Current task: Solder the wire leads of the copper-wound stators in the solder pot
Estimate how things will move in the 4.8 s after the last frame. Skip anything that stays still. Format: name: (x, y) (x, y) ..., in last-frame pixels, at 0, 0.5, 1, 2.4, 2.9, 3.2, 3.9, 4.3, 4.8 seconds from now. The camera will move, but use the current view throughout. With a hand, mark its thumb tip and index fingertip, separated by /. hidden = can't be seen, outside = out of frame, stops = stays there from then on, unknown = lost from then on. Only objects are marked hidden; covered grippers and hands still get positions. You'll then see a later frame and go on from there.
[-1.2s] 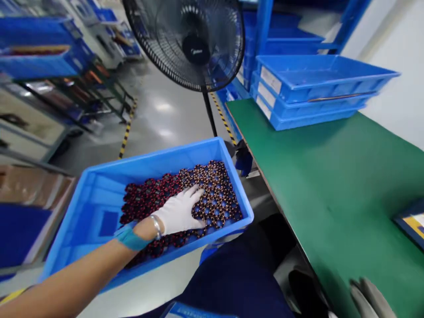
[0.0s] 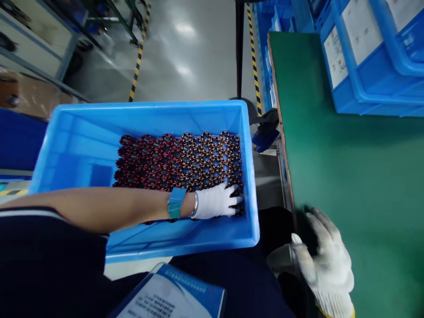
bunch of copper-wound stators: (235, 201) (235, 201) (235, 201) (232, 207) (232, 207) (232, 206) (213, 196) (379, 215) (394, 233)
left hand: (227, 211)/(237, 214) (229, 214)/(235, 211) (230, 215)/(233, 212) (230, 218)/(233, 215) (231, 212)/(236, 213) (224, 212)/(234, 213) (199, 196)/(227, 191) (373, 225)/(386, 215) (254, 171)/(256, 155)
right hand: (296, 236)/(309, 214) (296, 237)/(307, 215) (296, 240)/(306, 218) (295, 239)/(305, 216) (295, 238)/(305, 216) (295, 237)/(305, 216) (296, 240)/(307, 219) (349, 280)/(379, 274) (361, 309)/(383, 294)

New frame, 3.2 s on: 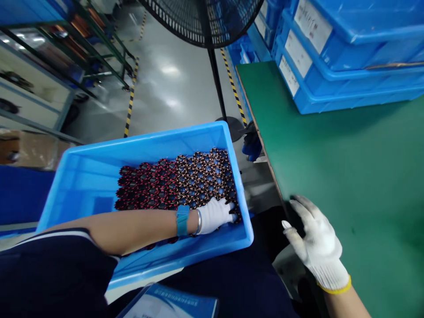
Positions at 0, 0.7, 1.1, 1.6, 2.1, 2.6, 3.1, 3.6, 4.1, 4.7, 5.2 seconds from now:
bunch of copper-wound stators: (231, 212) (207, 200) (346, 185) (370, 201) stops
bunch of copper-wound stators: hidden hidden hidden hidden (223, 182) (223, 182) (223, 182) (224, 182) (224, 181) (216, 179) (195, 164)
left hand: (224, 218)/(233, 218) (195, 202)/(220, 194) (342, 194)/(354, 185) (241, 172)/(241, 159) (235, 201)/(229, 176) (233, 201)/(226, 176) (224, 198)/(227, 172) (225, 196)/(229, 174) (225, 196)/(228, 176) (224, 184)/(222, 175) (196, 164)/(204, 153)
right hand: (287, 223)/(291, 202) (288, 225)/(293, 204) (336, 248)/(356, 233) (354, 273)/(368, 254) unknown

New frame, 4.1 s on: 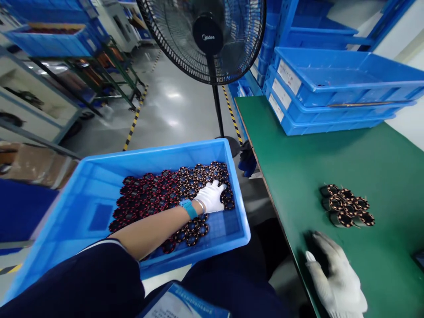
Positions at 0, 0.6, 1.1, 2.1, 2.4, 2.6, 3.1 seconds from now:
bunch of copper-wound stators: (346, 206) (346, 206) (346, 206) (346, 206) (346, 206) (346, 206) (331, 206)
bunch of copper-wound stators: (221, 192) (215, 189) (199, 173) (326, 190) stops
copper-wound stator: hidden hidden hidden (322, 205) (326, 227) (372, 277) (374, 283)
copper-wound stator: hidden hidden hidden (223, 180) (233, 189) (272, 193) hidden
left hand: (222, 206)/(225, 187) (222, 193)/(220, 185) (201, 172)/(207, 164) (234, 186)/(238, 172) (246, 193)/(254, 177) (283, 200)/(286, 179) (294, 210)/(302, 174)
right hand: (310, 255)/(314, 236) (313, 246)/(318, 232) (313, 245)/(318, 232) (321, 227)/(335, 211) (323, 234)/(327, 231) (354, 273)/(370, 266) (324, 181)/(320, 173)

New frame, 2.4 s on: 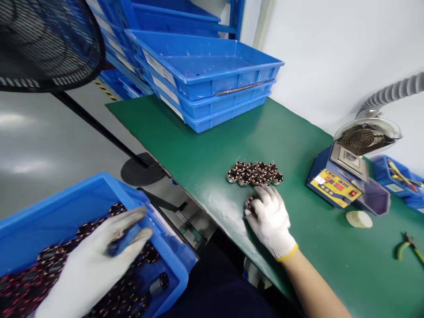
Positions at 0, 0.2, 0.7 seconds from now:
bunch of copper-wound stators: (265, 173) (265, 173) (257, 178)
copper-wound stator: (250, 204) (284, 223) (287, 225)
copper-wound stator: (119, 243) (186, 209) hidden
left hand: (151, 230)/(154, 205) (201, 208)/(198, 184) (225, 204)/(219, 167)
right hand: (251, 211)/(253, 206) (275, 228)/(282, 215) (239, 164)/(236, 157)

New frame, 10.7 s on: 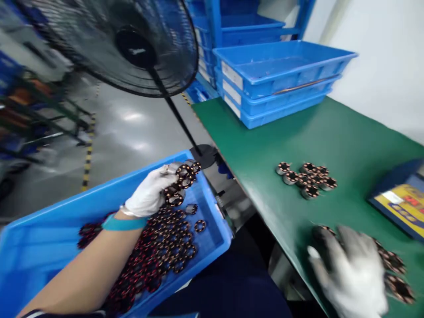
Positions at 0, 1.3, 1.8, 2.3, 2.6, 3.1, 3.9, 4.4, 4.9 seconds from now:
bunch of copper-wound stators: (181, 181) (285, 176) (285, 169) stops
copper-wound stator: hidden hidden (174, 190) (192, 212) (191, 210) (192, 205) hidden hidden hidden
bunch of copper-wound stators: hidden hidden hidden (184, 238) (184, 238) (184, 238) (194, 214) (196, 210) (198, 208)
left hand: (180, 175)/(185, 174) (287, 193)/(282, 153) (184, 194)/(178, 179) (189, 221)/(196, 209) (189, 219)/(194, 206) (190, 213)/(197, 201) (206, 228)/(200, 206) (207, 225)/(199, 198) (206, 222)/(205, 201)

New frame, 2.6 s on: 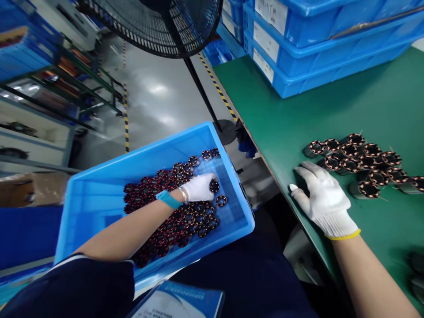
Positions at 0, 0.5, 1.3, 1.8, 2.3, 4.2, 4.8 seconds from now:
bunch of copper-wound stators: (207, 210) (207, 210) (217, 190) (218, 185) (220, 184) hidden (368, 182)
left hand: (212, 194)/(217, 182) (213, 188)/(219, 177) (227, 205)/(222, 182) (229, 202)/(222, 175) (228, 199)/(227, 179) unknown

